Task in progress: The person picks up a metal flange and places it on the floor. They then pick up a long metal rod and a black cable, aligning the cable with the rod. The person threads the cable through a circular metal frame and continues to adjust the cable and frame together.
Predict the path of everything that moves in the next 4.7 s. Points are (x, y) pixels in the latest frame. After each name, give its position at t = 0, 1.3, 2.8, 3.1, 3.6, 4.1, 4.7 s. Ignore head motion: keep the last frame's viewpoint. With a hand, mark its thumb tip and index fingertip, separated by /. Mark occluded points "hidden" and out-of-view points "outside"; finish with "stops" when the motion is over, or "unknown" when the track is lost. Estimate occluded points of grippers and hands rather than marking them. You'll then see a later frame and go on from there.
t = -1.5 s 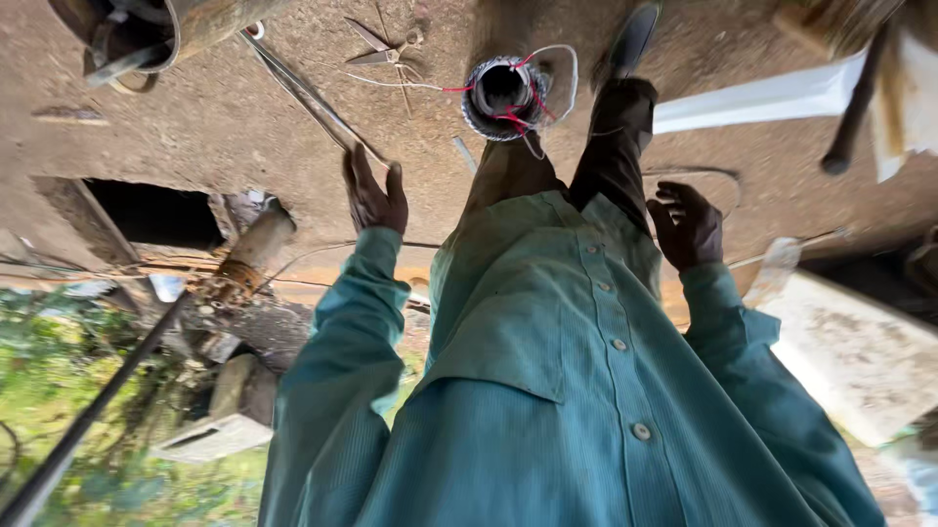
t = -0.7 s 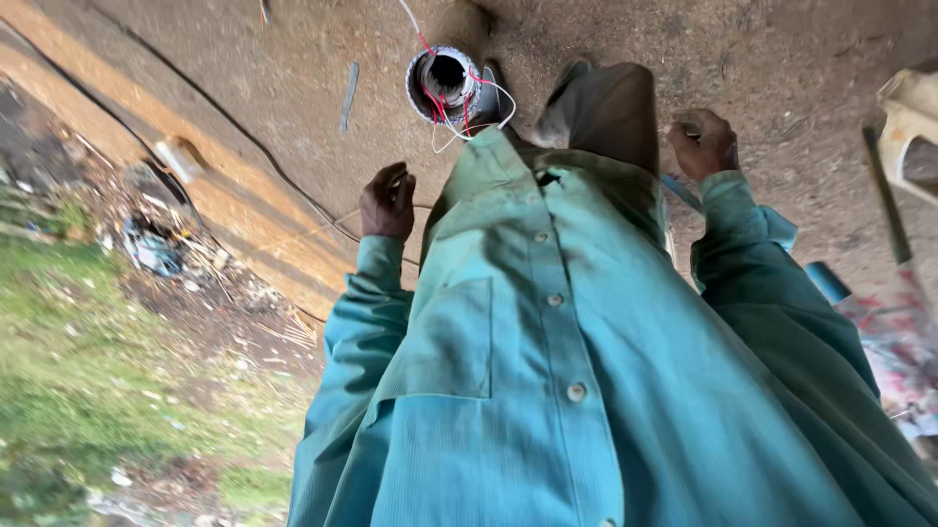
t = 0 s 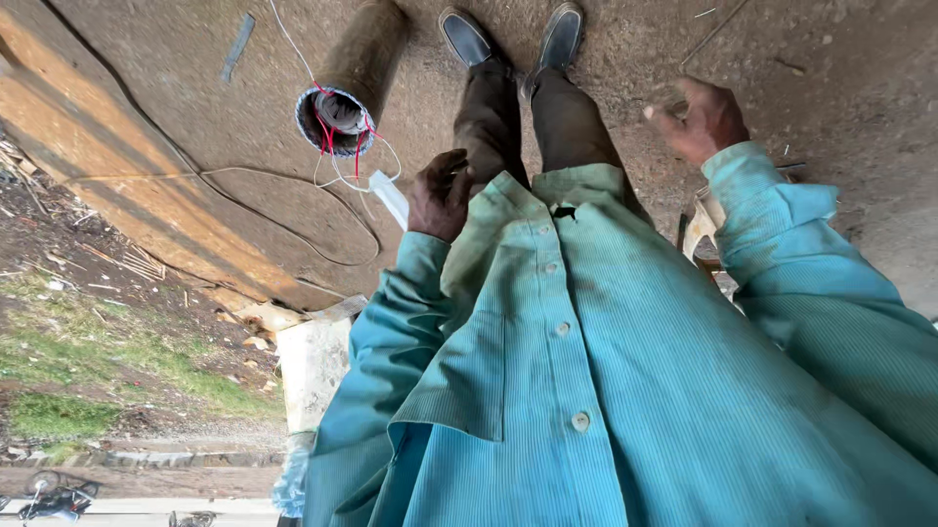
rusty metal flange with tube hub: hidden outside (580, 22) (585, 24) (586, 19) (584, 7) outside
left hand: (470, 171)/(464, 154) outside (570, 26)/(562, 13) (552, 16)/(561, 10) (544, 4)/outside outside outside
right hand: (646, 113)/(664, 99) outside (578, 7)/outside (579, 14)/outside (580, 13)/outside (584, 17)/outside (585, 6)/outside

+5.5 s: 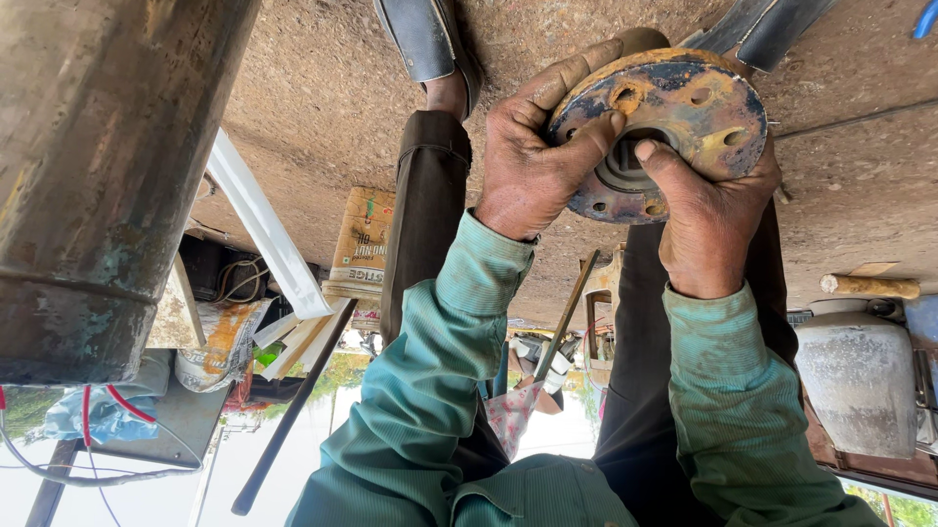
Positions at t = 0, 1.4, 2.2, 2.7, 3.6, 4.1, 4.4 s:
rusty metal flange with tube hub: (657, 135) (692, 116) (696, 104) (668, 105) (737, 155) (721, 171) (733, 172)
left hand: (619, 120)/(613, 59) (614, 150)/(600, 106) (581, 139)/(586, 89) (584, 131)/(603, 117) (629, 186)/(596, 136) (703, 275)/(659, 188) (677, 287)/(647, 198)
right hand: (647, 146)/(685, 104) (683, 137)/(709, 103) (689, 128)/(698, 92) (676, 124)/(651, 109) (698, 163)/(668, 162) (682, 176)/(651, 158) (691, 175)/(664, 149)

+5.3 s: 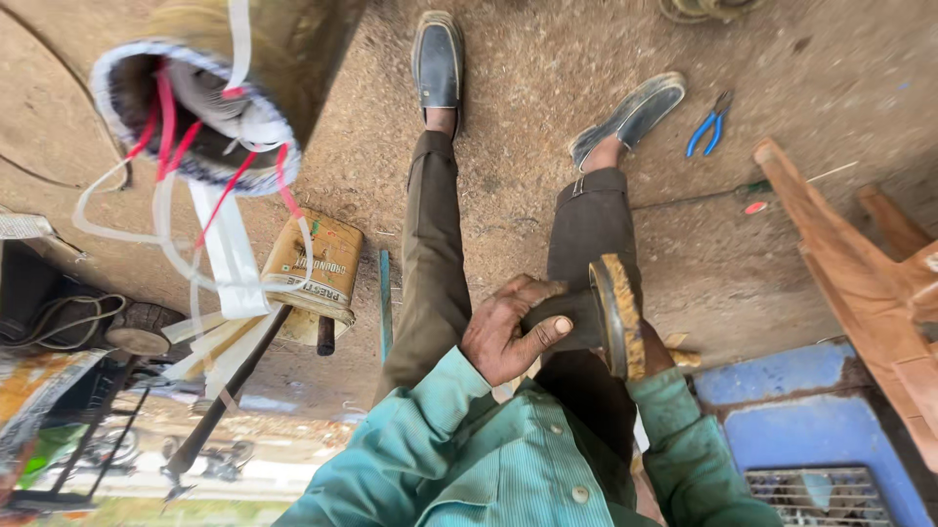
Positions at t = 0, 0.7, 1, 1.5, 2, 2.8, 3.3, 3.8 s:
rusty metal flange with tube hub: (601, 316) (535, 362) (436, 437) outside outside hidden hidden outside
left hand: (563, 329)/(559, 290) (500, 430)/(494, 375) (393, 483)/(392, 426) outside outside unknown
right hand: (602, 317)/(602, 285) (542, 390)/(572, 325) (433, 467)/(447, 369) outside outside unknown

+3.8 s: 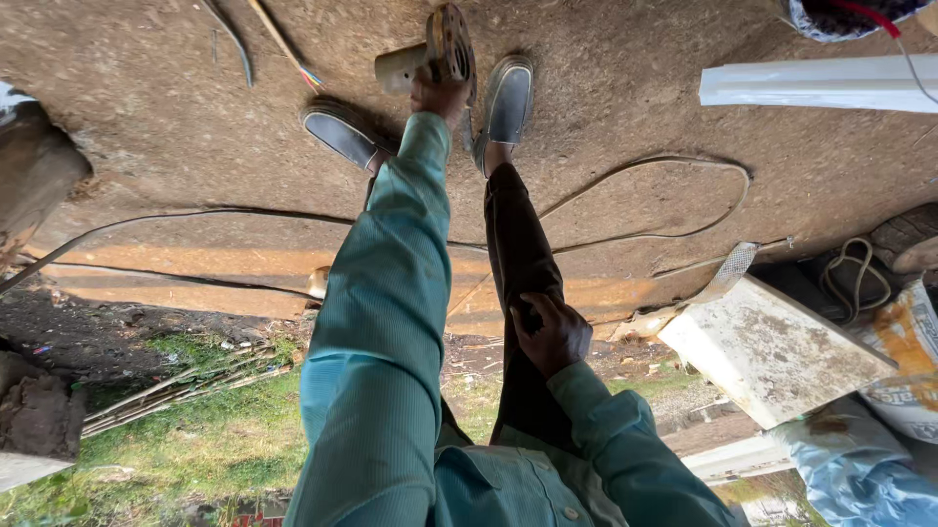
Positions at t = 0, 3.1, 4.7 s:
rusty metal flange with tube hub: (435, 53) outside outside

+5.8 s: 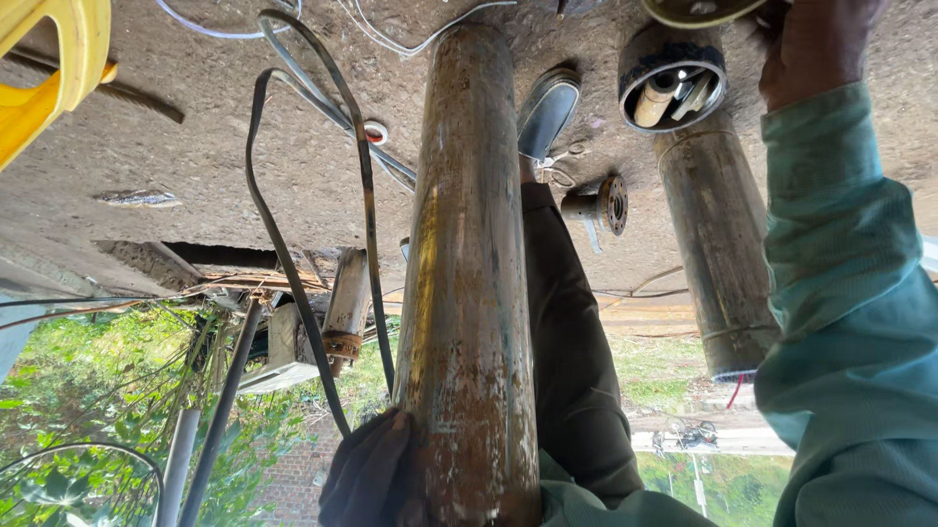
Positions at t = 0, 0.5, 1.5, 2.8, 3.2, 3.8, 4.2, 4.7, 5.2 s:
circular metal frame: (703, 10) (789, 68) outside hidden hidden hidden hidden hidden hidden
flat black cable: (369, 227) (369, 227) (369, 227) (424, 275) (456, 268) (410, 323) (451, 384) (506, 412) (476, 454)
left hand: (420, 460)/(396, 414) (418, 455)/(403, 397) outside unknown
right hand: outside (817, 58)/(823, 38) outside (393, 390)/(418, 347) (405, 346)/(408, 329) (416, 421)/(416, 395) (465, 469)/(465, 453) (463, 498)/(465, 489) outside

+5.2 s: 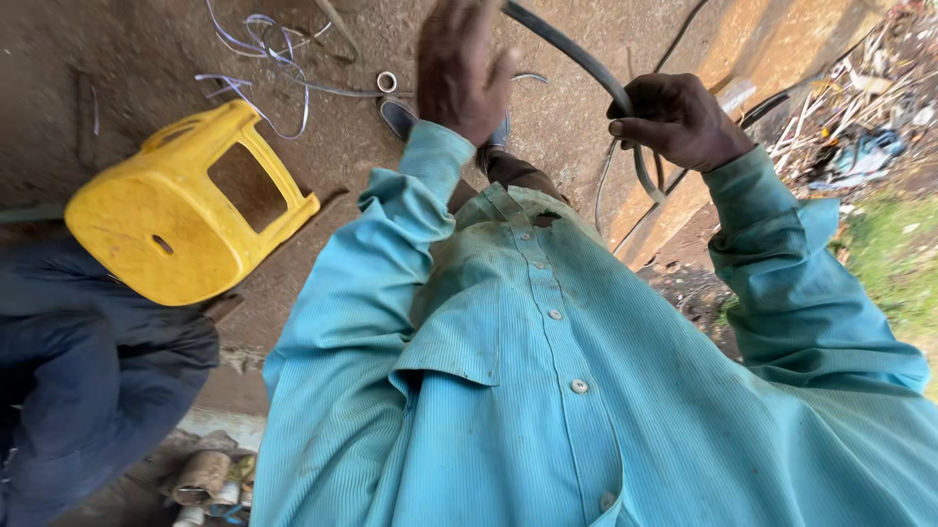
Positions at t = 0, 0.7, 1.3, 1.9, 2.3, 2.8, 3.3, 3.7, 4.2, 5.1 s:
flat black cable: (589, 62) (600, 128) (656, 20) outside outside (900, 54) outside outside outside outside
left hand: (505, 48)/outside (572, 106)/(556, 90) (589, 19)/(582, 14) (750, 9)/outside outside (750, 39)/(709, 39) outside outside outside outside
right hand: (615, 129)/(614, 122) (659, 192)/(637, 181) (760, 7)/outside (718, 91)/(702, 82) (651, 171)/(619, 156) outside outside outside outside outside

